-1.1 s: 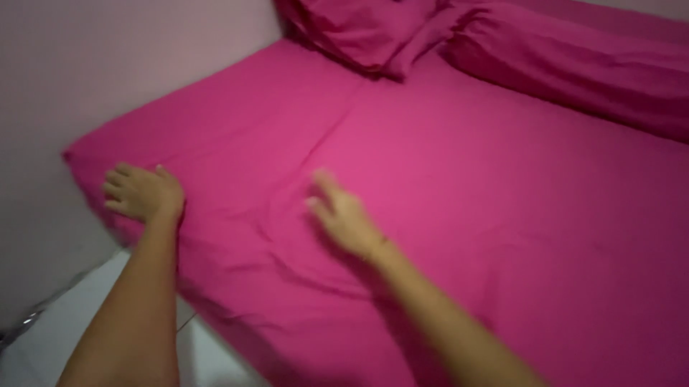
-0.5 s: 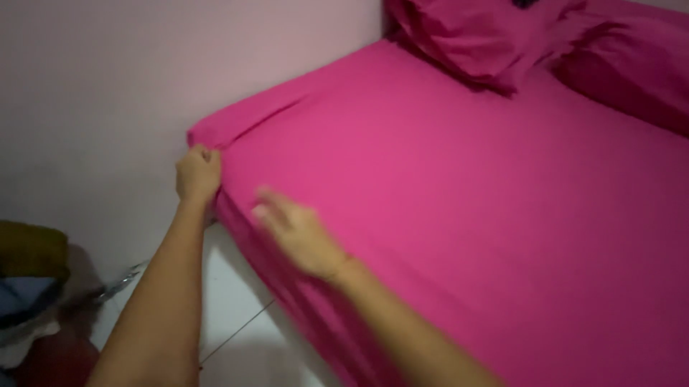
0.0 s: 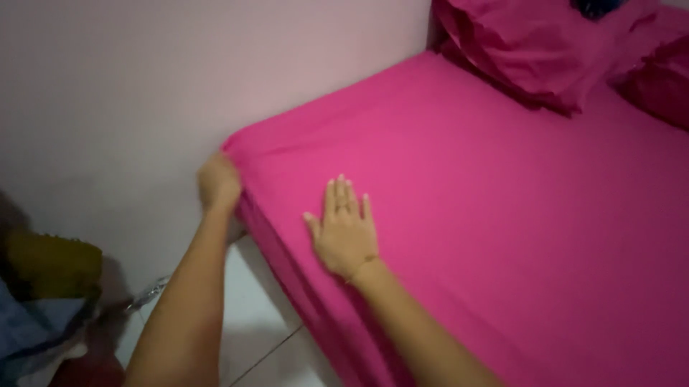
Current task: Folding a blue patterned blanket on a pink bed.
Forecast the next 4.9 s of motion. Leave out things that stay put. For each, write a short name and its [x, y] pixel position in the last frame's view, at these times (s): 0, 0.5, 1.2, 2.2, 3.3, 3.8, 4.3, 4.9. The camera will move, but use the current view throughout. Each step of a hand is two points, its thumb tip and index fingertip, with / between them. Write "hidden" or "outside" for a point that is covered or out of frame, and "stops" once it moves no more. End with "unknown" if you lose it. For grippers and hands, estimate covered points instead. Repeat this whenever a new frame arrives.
pink bed sheet: [506, 215] [490, 194] [513, 210] hidden hidden hidden hidden hidden
left hand: [224, 157]/[225, 162] [234, 171]/[234, 175] [233, 194]/[235, 202] outside unknown
right hand: [306, 212]/[332, 179] [275, 197]/[274, 176] [250, 262]/[246, 213] outside unknown

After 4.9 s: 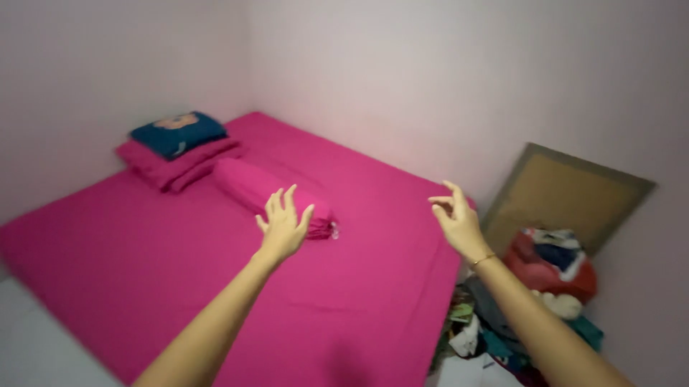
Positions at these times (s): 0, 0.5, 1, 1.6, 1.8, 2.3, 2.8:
left hand: [312, 206]/[291, 185] [321, 204]/[295, 185] [311, 206]/[283, 190] [270, 206]/[243, 192] [256, 204]/[226, 189] [258, 193]/[228, 180] [266, 189]/[240, 174]
right hand: [435, 205]/[444, 181] [436, 187]/[441, 167] [437, 180]/[441, 159] [401, 160]/[409, 137] [393, 158]/[400, 134] [382, 156]/[389, 131] [391, 159]/[400, 134]

